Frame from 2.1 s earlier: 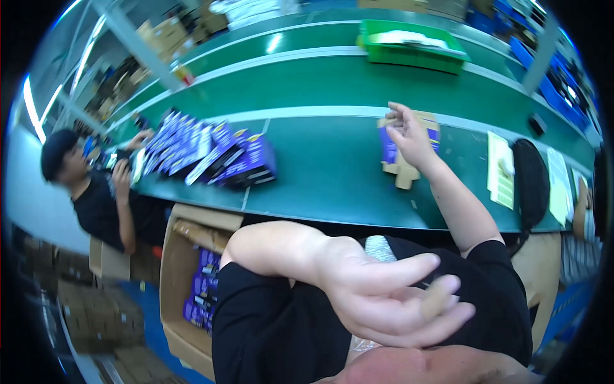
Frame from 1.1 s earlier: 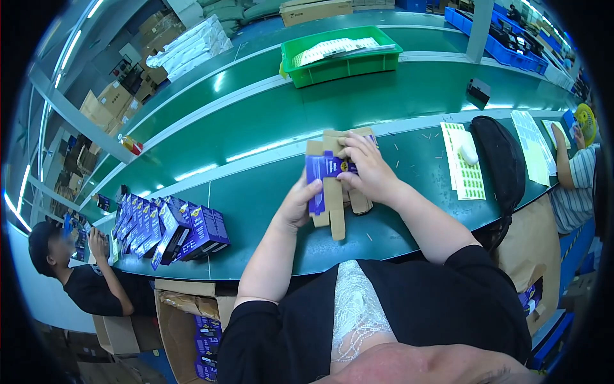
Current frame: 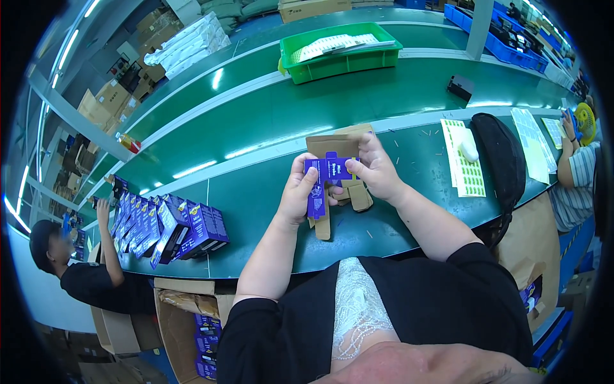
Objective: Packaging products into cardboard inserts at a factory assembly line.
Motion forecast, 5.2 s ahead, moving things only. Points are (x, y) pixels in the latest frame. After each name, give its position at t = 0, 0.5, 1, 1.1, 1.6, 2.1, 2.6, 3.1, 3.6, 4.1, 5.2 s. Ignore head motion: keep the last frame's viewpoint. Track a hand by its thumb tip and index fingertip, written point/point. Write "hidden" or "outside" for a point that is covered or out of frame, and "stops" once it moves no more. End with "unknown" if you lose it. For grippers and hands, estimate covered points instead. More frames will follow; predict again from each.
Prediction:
purple cardboard product box: (329, 173) (336, 177) (333, 180) (329, 179) (326, 179) (326, 180) (328, 176) (271, 197) (229, 231) stops
purple cardboard product box: (359, 187) (359, 187) (359, 187) (359, 187) (359, 187) (359, 187) (359, 187) (359, 187) (359, 187) (343, 169) (333, 168)
left hand: (323, 175)/(315, 159) (329, 180)/(313, 147) (322, 175)/(320, 156) (317, 172)/(317, 158) (319, 174)/(315, 160) (330, 182)/(325, 165) (335, 185)/(330, 167) (294, 208)/(291, 193) (255, 238)/(251, 230) (328, 177)/(322, 160) (331, 166)/(316, 141)
right hand: (347, 162)/(340, 146) (352, 156)/(342, 152) (353, 168)/(341, 161) (349, 167)/(340, 157) (346, 175)/(340, 154) (347, 172)/(341, 165) (347, 174)/(345, 170) (360, 152)/(357, 143) (357, 155)/(354, 148) (357, 161)/(357, 141) (354, 158)/(355, 146)

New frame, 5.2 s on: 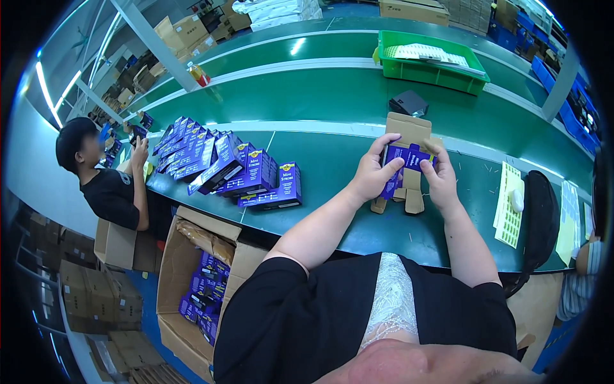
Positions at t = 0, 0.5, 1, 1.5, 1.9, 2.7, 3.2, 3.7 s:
purple cardboard product box: (405, 163) (405, 170) (403, 166) (404, 172) (395, 172) (402, 181) (394, 172) (390, 175)
left hand: (400, 161)/(394, 134) (400, 159)/(403, 150) (398, 157)/(399, 147) (398, 158)/(397, 160) (387, 149)/(388, 156) (400, 169)/(400, 166) (386, 154)/(388, 153) (391, 164)/(394, 151)
right hand: (422, 162)/(426, 152) (427, 160)/(427, 142) (420, 163)/(418, 157) (422, 160)/(417, 165) (421, 161)/(422, 142) (416, 171)/(411, 166) (410, 179)/(409, 161) (409, 170)/(411, 154)

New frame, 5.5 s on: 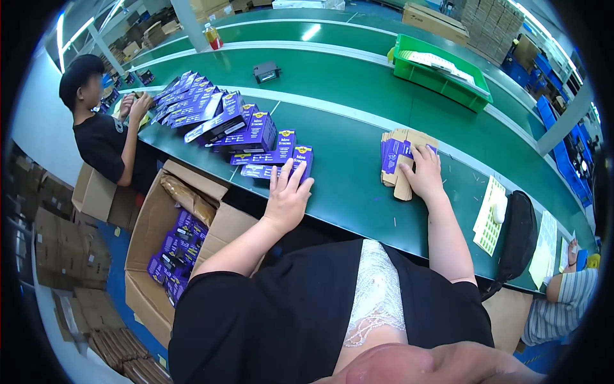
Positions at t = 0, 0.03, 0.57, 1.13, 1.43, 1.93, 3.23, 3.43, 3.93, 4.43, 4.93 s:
purple cardboard product box: (404, 160) (404, 160) (404, 160) (378, 150) (384, 148) (384, 153) (378, 160) (378, 160) (374, 163) (394, 164) (344, 148)
left hand: (305, 192)/(310, 179) (304, 191)/(309, 178) (329, 180)/(342, 160) (384, 150)/(389, 135) (386, 143)/(385, 124) (386, 145)/(382, 124) (387, 145)/(389, 140) (389, 146)/(391, 141) (388, 149)/(391, 140) (397, 164)/(403, 151) (350, 172)/(355, 155)
right hand: (404, 164)/(412, 149) (404, 164)/(412, 149) (409, 159)/(418, 150) (398, 156)/(406, 145) (408, 153)/(414, 140) (413, 149)/(414, 136) (401, 156)/(402, 148) (399, 158)/(399, 150) (404, 155)/(405, 148) (407, 162)/(411, 152) (428, 152)/(422, 142)

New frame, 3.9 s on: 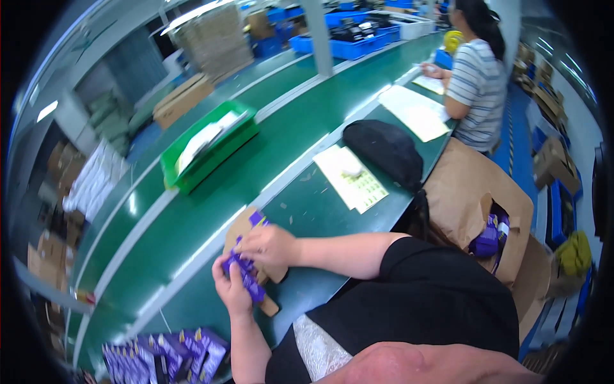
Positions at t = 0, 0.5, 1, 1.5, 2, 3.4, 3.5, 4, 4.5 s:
purple cardboard product box: (245, 274) (254, 258) (216, 301) (190, 341) (191, 348) stops
purple cardboard product box: (259, 240) (259, 240) (259, 240) (259, 240) (253, 246) (238, 258) (235, 260) (243, 263) (260, 264)
left hand: (235, 262)/(229, 253) (251, 263)/(241, 252) (233, 316)/(217, 310) (211, 343)/(203, 341) (243, 270)/(233, 259) (223, 259)/(222, 252) (222, 259)/(219, 252) (225, 260)/(225, 258) (235, 258)/(240, 262)
right hand: (247, 250)/(241, 247) (255, 250)/(248, 242) (257, 223)/(247, 220) (259, 236)/(249, 218) (260, 243)/(248, 228) (246, 250)/(236, 233) (245, 250)/(235, 233) (250, 246)/(237, 233) (250, 236)/(247, 241)

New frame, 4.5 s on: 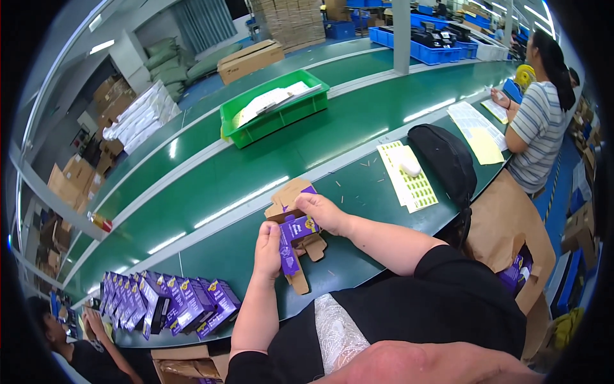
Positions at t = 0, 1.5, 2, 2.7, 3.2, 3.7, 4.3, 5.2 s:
purple cardboard product box: (294, 236) (282, 230) (285, 241) (283, 242) (284, 242) (283, 242) (286, 244) (168, 302)
left hand: (273, 224)/(276, 229) (264, 218)/(268, 218) (284, 225)/(282, 223) (281, 225)/(279, 222) (282, 227)/(281, 223) (281, 226)/(280, 224) (286, 231)/(285, 226) (190, 298)/(178, 289)
right hand: (294, 206)/(289, 211) (300, 221)/(290, 199) (299, 222)/(294, 215) (297, 222)/(292, 217) (298, 223)/(295, 220) (298, 223)/(296, 221) (300, 218)/(292, 215) (298, 207)/(290, 209)

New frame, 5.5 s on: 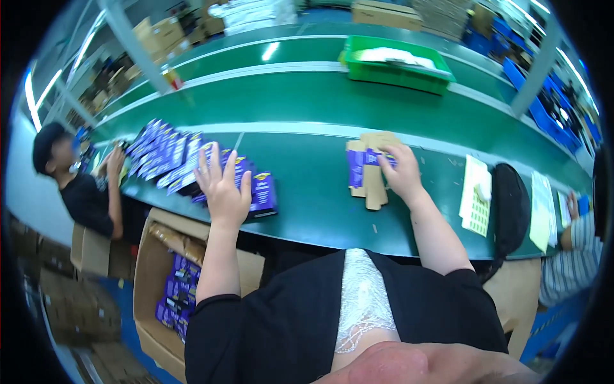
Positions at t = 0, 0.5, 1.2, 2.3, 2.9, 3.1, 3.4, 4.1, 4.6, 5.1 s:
purple cardboard product box: (370, 168) (373, 167) (370, 157) (372, 174) (366, 172) (365, 172) (369, 171) (366, 170) (367, 176) (228, 169)
left hand: (253, 173)/(245, 155) (363, 173)/(361, 146) (351, 159)/(347, 140) (357, 166)/(355, 143) (351, 159)/(353, 152) (354, 165)/(355, 155) (355, 162)/(357, 152) (365, 172)/(367, 155) (365, 192)/(366, 171) (246, 175)/(245, 162)
right hand: (380, 160)/(381, 148) (372, 169)/(378, 157) (372, 161)/(376, 152) (378, 159)/(369, 153) (370, 167)/(368, 160) (369, 167)/(368, 159) (373, 165)/(372, 159) (379, 168)/(378, 162) (378, 169)/(381, 157) (376, 163)/(374, 161)

